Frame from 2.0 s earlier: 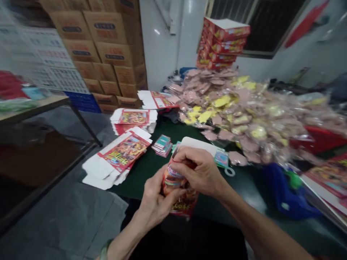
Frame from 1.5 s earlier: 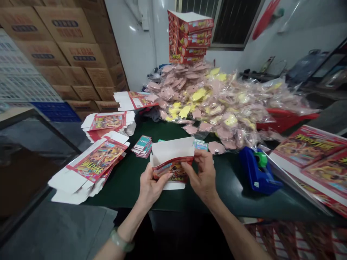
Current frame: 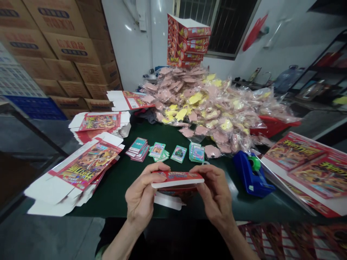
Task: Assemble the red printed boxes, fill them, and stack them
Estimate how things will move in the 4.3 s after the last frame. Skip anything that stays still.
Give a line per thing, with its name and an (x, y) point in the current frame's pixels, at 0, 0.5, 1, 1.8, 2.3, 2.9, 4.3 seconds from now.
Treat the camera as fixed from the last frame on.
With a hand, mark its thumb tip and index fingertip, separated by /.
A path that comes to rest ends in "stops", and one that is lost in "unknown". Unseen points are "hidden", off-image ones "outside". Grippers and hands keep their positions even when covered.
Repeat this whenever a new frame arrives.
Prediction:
red printed box: (177, 185) (177, 188) (177, 188) (175, 187) (175, 187) (174, 187) (165, 179)
left hand: (156, 182)/(165, 182) (168, 188)/(171, 179) (167, 184)/(178, 181) (173, 185)/(167, 171) (173, 185)/(167, 171) (171, 182)/(165, 170) (154, 179)/(157, 165)
right hand: (202, 183)/(198, 174) (196, 187)/(191, 176) (199, 188)/(188, 180) (277, 181)/(274, 180) (265, 173)/(267, 178) (264, 186)/(264, 188) (177, 189)/(179, 190)

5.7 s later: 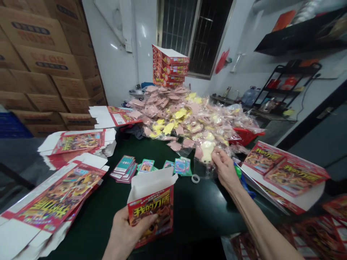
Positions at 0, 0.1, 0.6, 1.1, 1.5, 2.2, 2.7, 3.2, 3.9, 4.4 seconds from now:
red printed box: (152, 209) (157, 208) (164, 209) (157, 225) (151, 208) (132, 255) (131, 254) (130, 255) (135, 252) (135, 247)
bagged yellow and pink toy: (205, 153) (206, 156) (193, 184) hidden hidden hidden hidden hidden hidden hidden
left hand: (157, 214)/(153, 210) (162, 215)/(160, 208) (167, 228)/(164, 213) (176, 232)/(165, 224) (149, 228)/(146, 218) outside/(126, 243) outside/(126, 244) outside/(126, 246) outside/(123, 243) outside/(123, 240)
right hand: (213, 152)/(208, 150) (213, 156)/(209, 151) (205, 179)/(195, 179) (164, 205)/(156, 203) (183, 211)/(173, 196) (145, 173)/(147, 171) (141, 175)/(145, 172) (144, 177)/(144, 178) (118, 172)/(124, 167) (119, 173)/(125, 168)

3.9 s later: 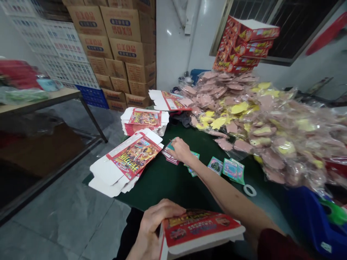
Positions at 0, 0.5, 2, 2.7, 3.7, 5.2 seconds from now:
red printed box: (200, 231) (199, 227) (195, 203) (192, 203) (196, 199) (196, 204)
teal trading card: (171, 147) (172, 147) (264, 214) hidden hidden hidden
left hand: (179, 237)/(186, 216) (177, 227)/(185, 213) (193, 220)/(185, 208) (202, 225)/(196, 209) (174, 191)/(177, 181) (177, 197)/(187, 194)
right hand: (168, 150)/(172, 148) (168, 151)/(173, 149) (297, 199)/(301, 194) (198, 244)/(197, 208) (223, 199)/(223, 193) (220, 216)/(214, 201)

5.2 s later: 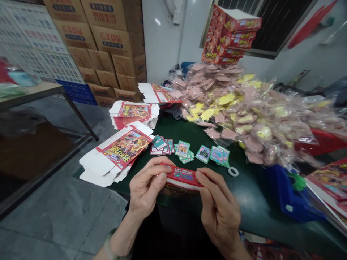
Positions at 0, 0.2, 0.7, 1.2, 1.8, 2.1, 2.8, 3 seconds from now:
red printed box: (180, 181) (178, 181) (199, 183) (201, 182) (202, 182) (197, 180) (208, 183) (210, 185)
left hand: (163, 177)/(171, 172) (172, 186)/(174, 176) (200, 183)/(189, 168) (208, 185)/(196, 170) (207, 185)/(196, 175) (201, 187)/(191, 175) (212, 188)/(201, 181) (215, 193)/(203, 181)
right hand: (201, 189)/(195, 176) (197, 188)/(196, 175) (281, 189)/(280, 182) (304, 195)/(310, 205) (325, 207)/(325, 216) (310, 207)/(307, 205) (255, 207)/(288, 178) (240, 196)/(258, 172)

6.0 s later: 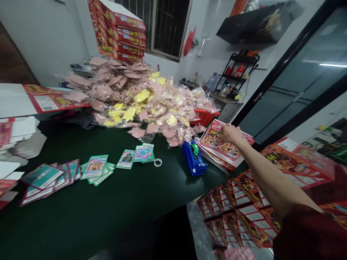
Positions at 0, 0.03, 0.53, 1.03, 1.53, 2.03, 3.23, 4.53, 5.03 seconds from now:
red printed box: (218, 134) (217, 134) (213, 134) (212, 136) (212, 138) stops
red printed box: (5, 189) (5, 189) (5, 189) outside outside (79, 239) (98, 203) (98, 210) (103, 208)

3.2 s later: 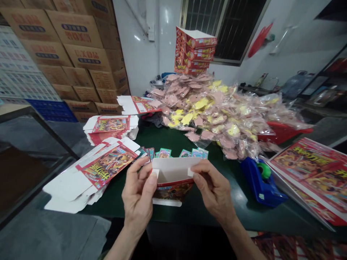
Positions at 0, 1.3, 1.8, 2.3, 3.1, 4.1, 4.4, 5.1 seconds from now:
red printed box: (172, 181) (174, 185) (176, 186) (174, 183) (169, 181) (172, 182) (175, 184) (179, 185)
left hand: (152, 172)/(149, 158) (161, 182)/(167, 181) (165, 183)/(173, 182) (168, 185)/(173, 177) (171, 185)/(162, 166) (170, 179)/(162, 166) (172, 184)/(164, 169) (171, 191)/(181, 182)
right hand: (196, 177)/(193, 171) (193, 183)/(184, 177) (196, 184)/(189, 178) (196, 186)/(196, 172) (276, 179)/(274, 180) (271, 204)/(271, 211) (217, 204)/(227, 185) (186, 186)/(202, 172)

